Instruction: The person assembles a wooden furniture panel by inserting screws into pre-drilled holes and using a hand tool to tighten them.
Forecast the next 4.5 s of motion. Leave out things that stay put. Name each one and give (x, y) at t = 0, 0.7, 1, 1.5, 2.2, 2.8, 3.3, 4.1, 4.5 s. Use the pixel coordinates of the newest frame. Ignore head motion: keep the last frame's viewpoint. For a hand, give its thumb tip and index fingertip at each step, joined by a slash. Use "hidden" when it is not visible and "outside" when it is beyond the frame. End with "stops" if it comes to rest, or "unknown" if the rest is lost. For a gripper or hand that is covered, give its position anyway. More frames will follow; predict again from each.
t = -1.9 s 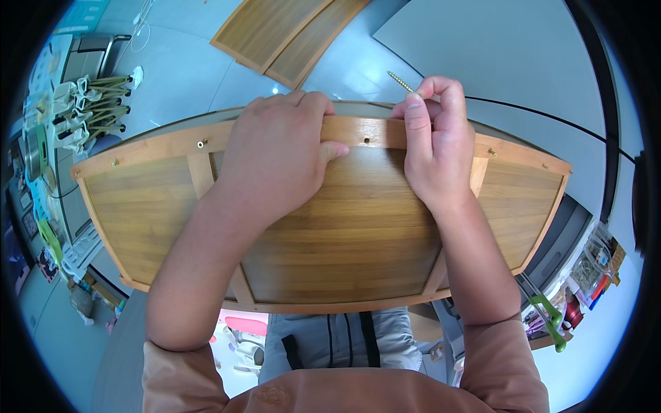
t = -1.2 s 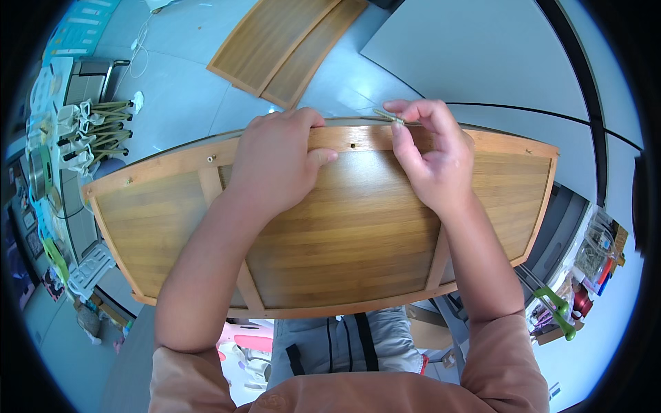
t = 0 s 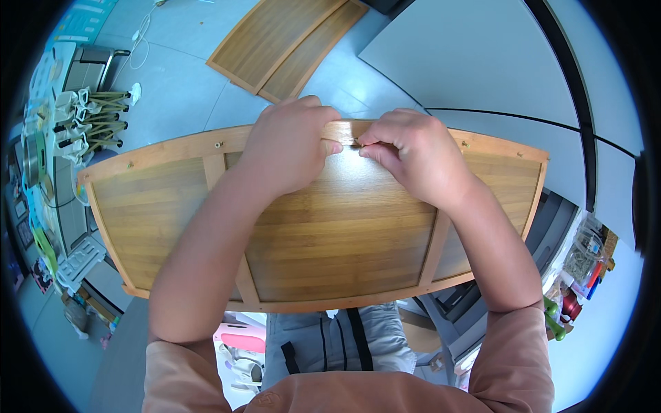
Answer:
brass screw: (356, 146) (379, 134) (388, 129) (379, 106) (369, 103) (361, 104) (390, 131) (389, 126) (386, 132)
left hand: (332, 144)/(329, 120) (335, 146)/(329, 125) (331, 145)/(327, 122) (332, 156)/(325, 126) (317, 157)/(316, 126) (276, 287)/(271, 277) (300, 220)/(293, 215) (302, 214)/(294, 208) (301, 213)/(294, 208)
right hand: (369, 149)/(373, 145) (372, 139)/(380, 136) (388, 128)/(398, 121) (369, 109)/(385, 103) (362, 103)/(376, 100) (359, 104)/(369, 99) (389, 130)/(393, 125) (390, 133)/(400, 126) (398, 142)/(400, 131)

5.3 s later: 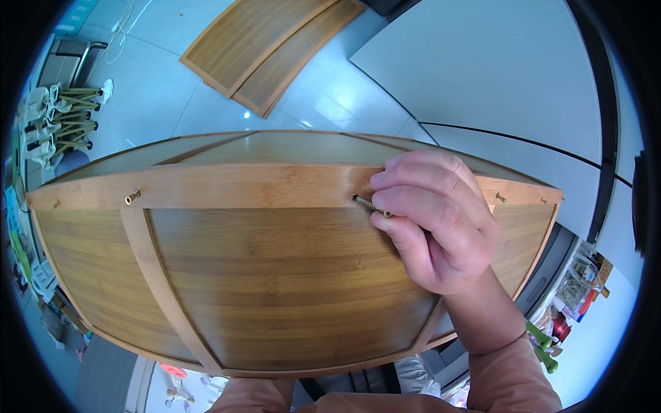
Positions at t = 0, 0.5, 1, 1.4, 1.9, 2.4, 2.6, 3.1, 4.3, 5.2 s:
brass screw: (372, 205) (357, 202) hidden hidden hidden hidden (348, 182) stops
left hand: (279, 237)/(271, 228) (281, 237)/(272, 227) (283, 239)/(275, 228) (285, 240)/(276, 229) (285, 242)/(276, 231) (286, 244)/(278, 232) (285, 248)/(276, 235) (296, 267)/(287, 254) (353, 290)/(344, 274) (584, 307)/(602, 275)
right hand: (369, 215)/(384, 197) (367, 205)/(374, 188) (381, 202)/(379, 188) (387, 195)/(390, 190) (383, 191)/(376, 180) (371, 188)/(383, 183) (375, 201)/(395, 171) (495, 235)/(515, 210) (502, 181)/(511, 181) (552, 339)/(566, 320)

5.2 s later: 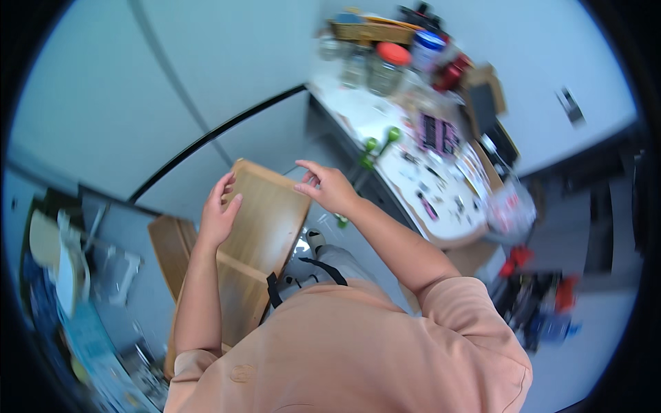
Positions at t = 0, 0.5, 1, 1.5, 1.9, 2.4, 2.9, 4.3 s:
pink and black ratchet screwdriver: (428, 205) (441, 212) (422, 207) (380, 193) (304, 184) (252, 155) (246, 157) (251, 154)
left hand: (239, 197)/(233, 174) (411, 208)/(418, 188) (400, 206)/(396, 194) (326, 210)/(321, 200) (252, 243)/(243, 235) (227, 220)/(214, 214) (226, 219)/(217, 216) (231, 213)/(222, 211)
right hand: (299, 189)/(302, 164) (438, 227)/(441, 216) (409, 217)/(412, 212) (364, 189)/(358, 189) (294, 176)/(290, 174) (258, 158)/(252, 154) (257, 159)/(250, 157) (260, 154)/(256, 148)

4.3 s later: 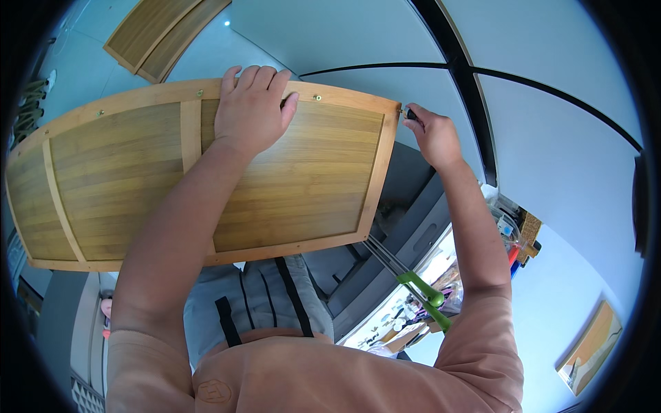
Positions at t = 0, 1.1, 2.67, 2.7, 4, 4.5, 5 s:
pink and black ratchet screwdriver: (415, 119) (405, 119) (375, 138) (375, 139) (387, 143) (396, 121) (383, 143)
right hand: (405, 121)/(410, 109) (398, 120)/(405, 109) (384, 110)/(388, 119) (384, 110)/(387, 119) (385, 114)/(394, 119) (385, 114)/(395, 117) (383, 111)/(393, 126)

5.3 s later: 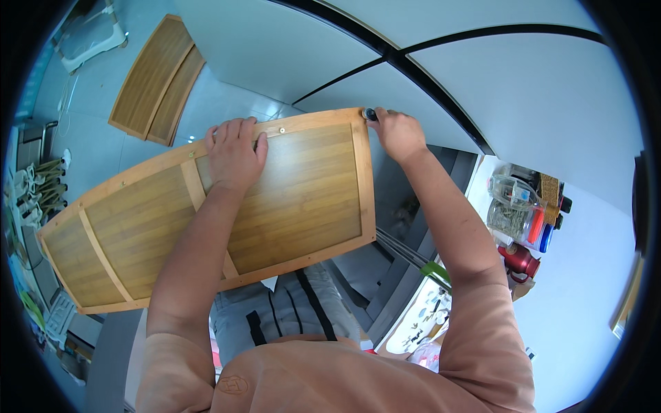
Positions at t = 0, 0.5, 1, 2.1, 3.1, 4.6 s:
pink and black ratchet screwdriver: (377, 120) (370, 138) (367, 137) (361, 142) (356, 125) (360, 148)
left hand: (261, 136)/(251, 121) (256, 137)/(247, 121) (254, 138)/(245, 123) (252, 138)/(244, 124) (333, 164)/(325, 115) (344, 165)/(334, 117)
right hand: (365, 120)/(379, 115) (359, 124)/(372, 132) (358, 125)/(368, 131) (347, 125)/(360, 131) (345, 124)/(353, 125) (358, 125)/(369, 131)

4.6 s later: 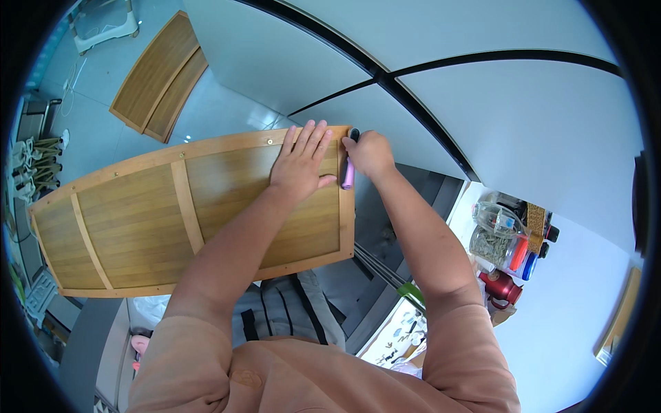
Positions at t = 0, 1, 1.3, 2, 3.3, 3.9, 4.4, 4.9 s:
pink and black ratchet screwdriver: (350, 163) (358, 156) (365, 142) (358, 146) (369, 158) (370, 146) stops
right hand: (351, 141)/(361, 148) (350, 145)/(359, 150) (358, 144)/(368, 144) (349, 140)/(359, 153) (358, 140)/(372, 148) (359, 143)/(374, 149) (363, 143)/(374, 133) (358, 144)/(375, 148)

